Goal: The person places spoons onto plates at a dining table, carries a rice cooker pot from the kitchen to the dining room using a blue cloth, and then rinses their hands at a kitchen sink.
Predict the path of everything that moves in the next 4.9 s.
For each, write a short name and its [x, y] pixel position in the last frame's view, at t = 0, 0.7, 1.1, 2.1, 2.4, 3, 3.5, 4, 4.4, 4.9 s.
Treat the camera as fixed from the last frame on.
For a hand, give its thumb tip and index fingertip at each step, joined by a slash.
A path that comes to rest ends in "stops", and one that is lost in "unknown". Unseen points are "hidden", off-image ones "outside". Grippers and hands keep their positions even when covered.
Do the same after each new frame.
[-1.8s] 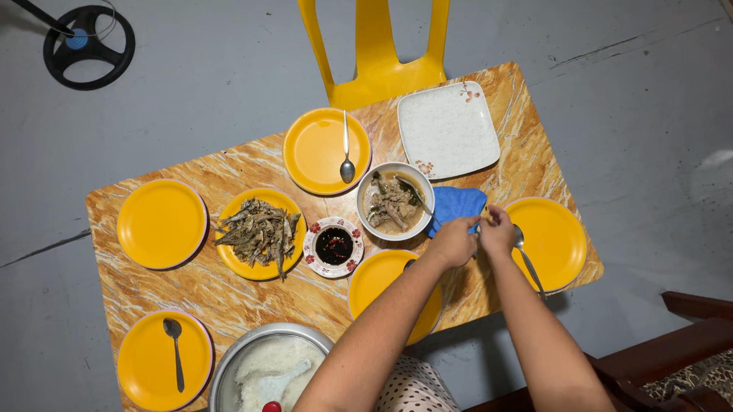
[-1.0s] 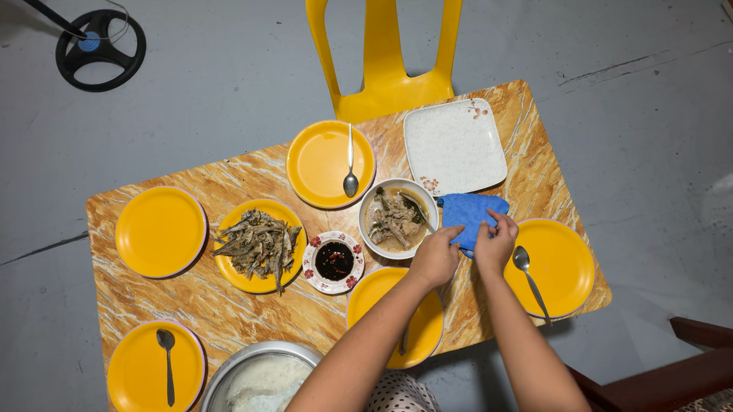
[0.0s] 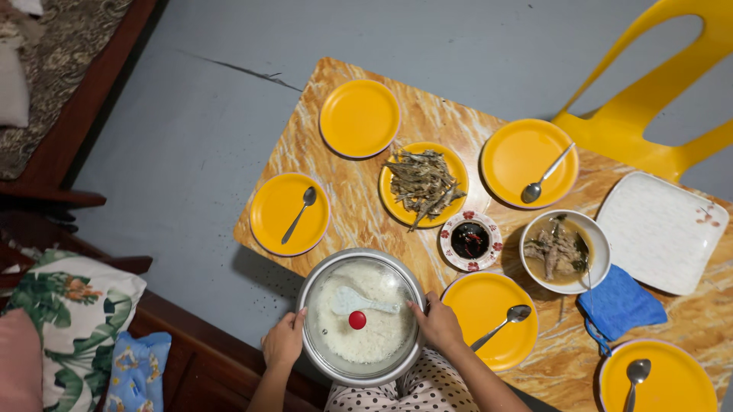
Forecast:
metal rice pot with glass lid: [361, 319] [419, 378] outside outside [718, 394] [692, 355] [668, 344] stops
yellow plate: [657, 382] [657, 382] [657, 382] [657, 382] [657, 382] [657, 382] [657, 382] [657, 382] [667, 406] outside
metal spoon: [633, 387] [633, 387] [633, 387] [633, 387] [633, 387] [633, 387] [633, 387] [633, 387] outside outside
left hand: [302, 310]/[300, 327] [349, 355]/[337, 382] [427, 383]/[406, 411] [613, 394]/[595, 411] [617, 378]/[603, 399] [603, 355]/[587, 366] [579, 345]/[564, 353] outside outside outside
right hand: [410, 304]/[428, 301] [485, 360]/[497, 366] [578, 410]/outside outside outside outside [716, 300]/[722, 311] [714, 293]/[727, 310] [714, 293]/[727, 310] [718, 298]/[726, 312]

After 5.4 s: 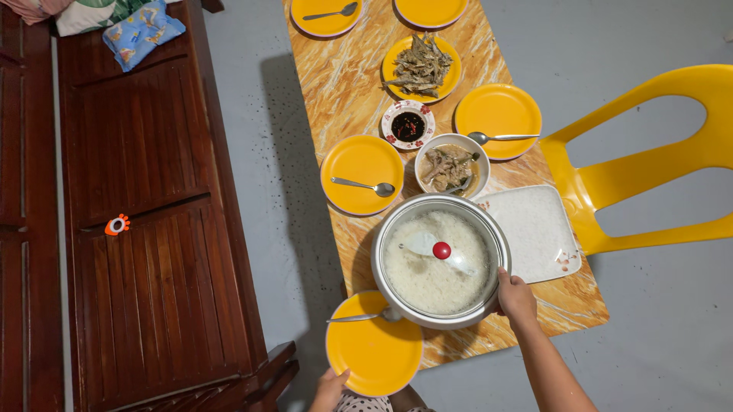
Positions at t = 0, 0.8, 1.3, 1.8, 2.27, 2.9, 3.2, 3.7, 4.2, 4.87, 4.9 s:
metal rice pot with glass lid: [441, 261] [446, 273] [445, 280] [444, 286] [443, 292] [434, 273] [411, 297] [349, 325] [351, 332] [353, 325] [354, 324]
blue cloth pot holder: [458, 228] [458, 228] [458, 228] [458, 228] [458, 228] [458, 228] [458, 228] [458, 228] [444, 256] [440, 282] [440, 282]
yellow plate: [373, 343] [293, 155] [329, 86] [337, 82] stops
metal spoon: [363, 317] [288, 148] [330, 80] [338, 78] stops
left hand: [352, 362]/[353, 356] [279, 198]/[280, 195] [317, 124]/[318, 124] [326, 117]/[326, 117] [327, 172]/[325, 174] [378, 264]/[377, 271] [352, 298]/[353, 301] [293, 335]/[297, 341] stops

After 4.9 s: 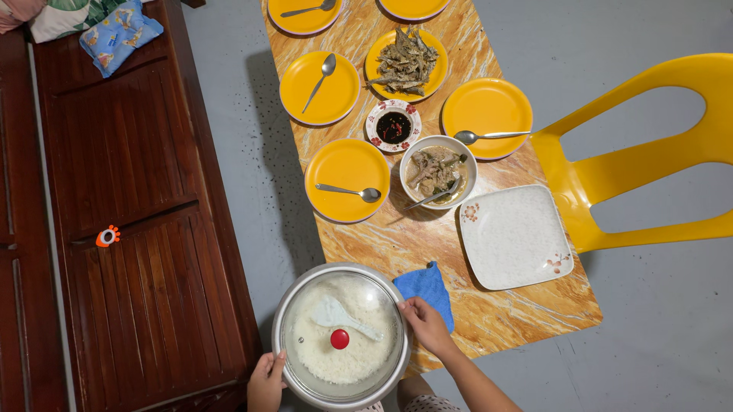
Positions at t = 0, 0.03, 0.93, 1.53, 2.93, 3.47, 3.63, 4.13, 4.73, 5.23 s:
metal rice pot with glass lid: [341, 336] [342, 336] [428, 308] stops
left hand: [283, 350]/[288, 358] [283, 350]/[288, 358] [374, 284]/[365, 288] [389, 285]/[362, 266] [447, 321]/[445, 301] [442, 343]/[438, 315] [436, 348]/[436, 318] [420, 346]/[426, 335] [309, 401]/[313, 380] outside
right hand: [403, 305]/[403, 313] [405, 306]/[405, 314] [497, 317]/[493, 327] [516, 299]/[506, 305] [520, 293]/[530, 292] [464, 335]/[475, 301] [456, 339]/[465, 304] [427, 350]/[435, 319] [319, 410]/[322, 372] outside

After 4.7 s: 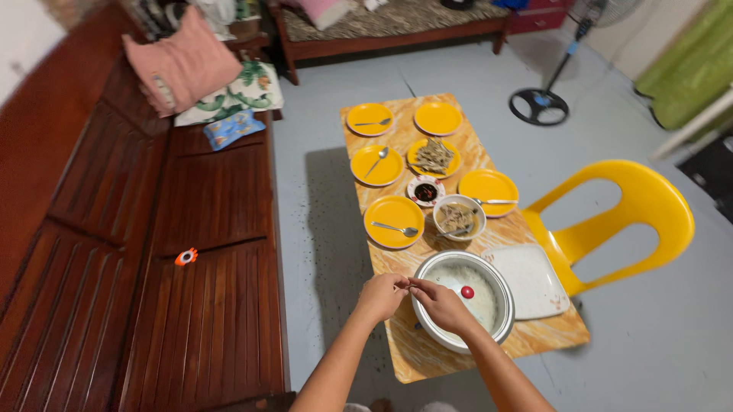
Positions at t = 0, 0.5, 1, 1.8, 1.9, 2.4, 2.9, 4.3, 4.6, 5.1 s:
left hand: [406, 291]/[406, 285] [414, 392]/[410, 378] outside outside outside outside unknown
right hand: [413, 293]/[410, 283] [430, 395]/[416, 365] outside outside outside outside unknown

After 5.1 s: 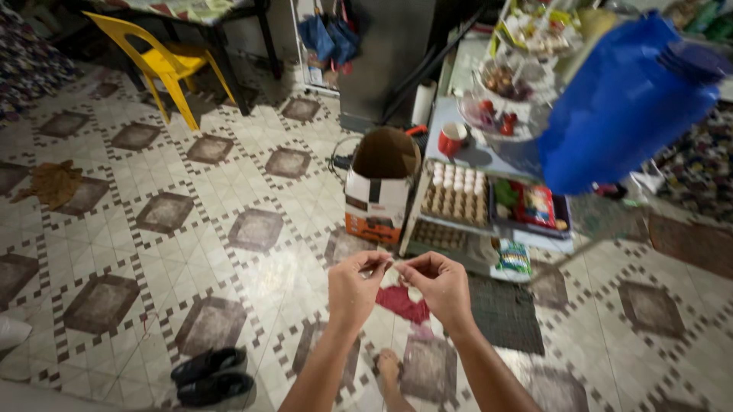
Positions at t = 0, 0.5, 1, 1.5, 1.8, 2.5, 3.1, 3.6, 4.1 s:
left hand: [385, 262]/[385, 254] [314, 134]/[314, 123] [168, 64]/[164, 61] [104, 23]/[104, 24] outside outside outside outside outside
right hand: [405, 265]/[404, 265] [333, 138]/[324, 139] [190, 69]/[182, 75] [125, 26]/[122, 36] outside/[88, 8] outside outside outside outside

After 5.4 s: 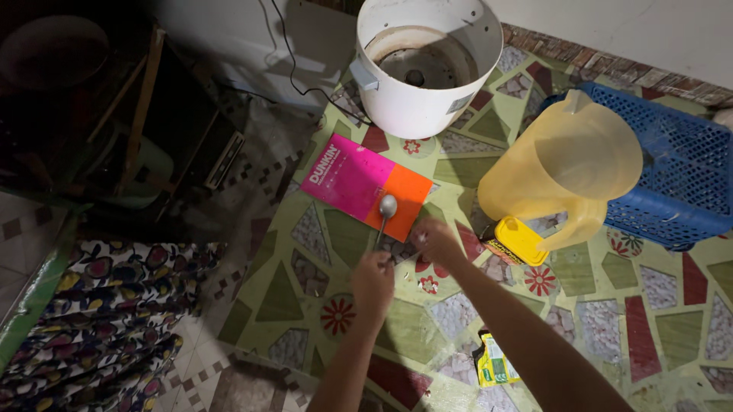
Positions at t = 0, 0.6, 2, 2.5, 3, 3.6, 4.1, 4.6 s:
yellow seasoning packet: [496, 359] [496, 359] [496, 359] [496, 359] [496, 359] [496, 359] [513, 360] [421, 285]
left hand: [391, 261]/[387, 254] [409, 279]/[412, 273] [388, 294]/[388, 284] [388, 297]/[388, 287] [386, 292]/[386, 283] [396, 303]/[396, 294] [489, 346]/[490, 330] [413, 280]/[401, 271]
right hand: [415, 236]/[417, 232] [423, 295]/[426, 279] [424, 290]/[422, 278] [440, 282]/[442, 277] [427, 283]/[427, 280] [447, 291]/[450, 285] [537, 380]/[533, 373] [523, 364]/[516, 354]

